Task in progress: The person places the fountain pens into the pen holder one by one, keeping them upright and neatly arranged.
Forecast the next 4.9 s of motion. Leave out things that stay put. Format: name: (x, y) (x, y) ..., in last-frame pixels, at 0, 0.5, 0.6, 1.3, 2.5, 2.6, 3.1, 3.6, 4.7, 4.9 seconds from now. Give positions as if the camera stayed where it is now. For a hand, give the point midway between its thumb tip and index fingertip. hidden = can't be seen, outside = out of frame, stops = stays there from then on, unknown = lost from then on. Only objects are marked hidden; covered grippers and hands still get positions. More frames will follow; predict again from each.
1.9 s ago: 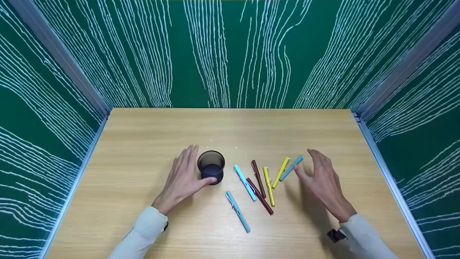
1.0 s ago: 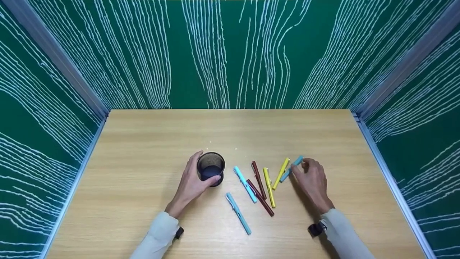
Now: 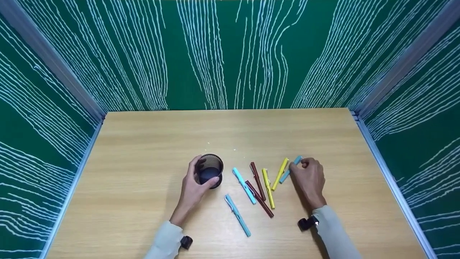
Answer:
light blue fountain pen: (290, 169) (300, 168) (300, 168) (304, 161) (287, 155) (284, 154) (266, 152) (253, 147) (230, 150) (226, 152)
right hand: (306, 162) (309, 166) (309, 165) (313, 162) (297, 151) (294, 150) (277, 147) (263, 144) (240, 146) (237, 147)

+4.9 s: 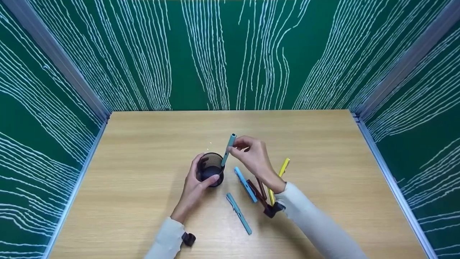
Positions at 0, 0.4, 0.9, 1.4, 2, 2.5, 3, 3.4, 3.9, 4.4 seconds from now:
light blue fountain pen: (228, 150) (226, 160) (221, 166) (214, 169) stops
right hand: (238, 146) (237, 157) (236, 164) (241, 165) (267, 166) (286, 164) (294, 167) stops

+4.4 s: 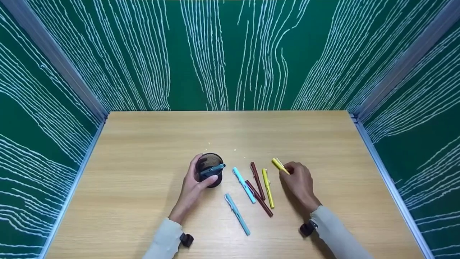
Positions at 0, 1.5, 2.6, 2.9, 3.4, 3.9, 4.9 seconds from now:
yellow fountain pen: (285, 171) (278, 160) (249, 153) (240, 150) (228, 153) (223, 161) (217, 164)
right hand: (292, 168) (287, 157) (260, 151) (251, 147) (239, 151) (235, 159) (236, 158)

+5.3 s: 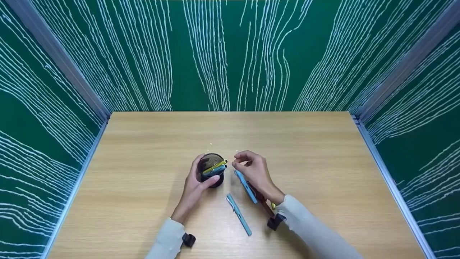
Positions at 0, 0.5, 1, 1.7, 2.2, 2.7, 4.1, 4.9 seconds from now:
yellow fountain pen: (273, 205) (273, 205) (273, 205) (273, 205) (270, 188) (272, 186) (277, 180) (280, 171)
right hand: (243, 159) (254, 162) (269, 167) (282, 176) (279, 180) (279, 180) (284, 177) (286, 167)

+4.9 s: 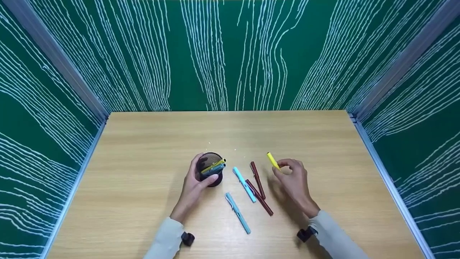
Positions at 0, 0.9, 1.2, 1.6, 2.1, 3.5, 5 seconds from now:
yellow fountain pen: (277, 167) (272, 161) (266, 160) (260, 157) (253, 157) (236, 148) (219, 161)
right hand: (284, 165) (279, 157) (274, 156) (269, 154) (262, 154) (248, 145) (236, 155)

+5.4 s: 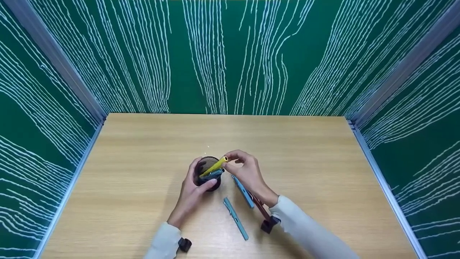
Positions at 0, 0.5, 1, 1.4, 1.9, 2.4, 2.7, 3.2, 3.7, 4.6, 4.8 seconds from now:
dark red fountain pen: (257, 189) (257, 189) (257, 189) (257, 189) (257, 184) (257, 183) (258, 183) (258, 182) (260, 179) (270, 188) (277, 189)
right hand: (232, 159) (241, 159) (255, 167) (260, 171) (261, 175) (261, 177) (261, 177) (262, 177) (262, 179) (270, 178) (275, 177)

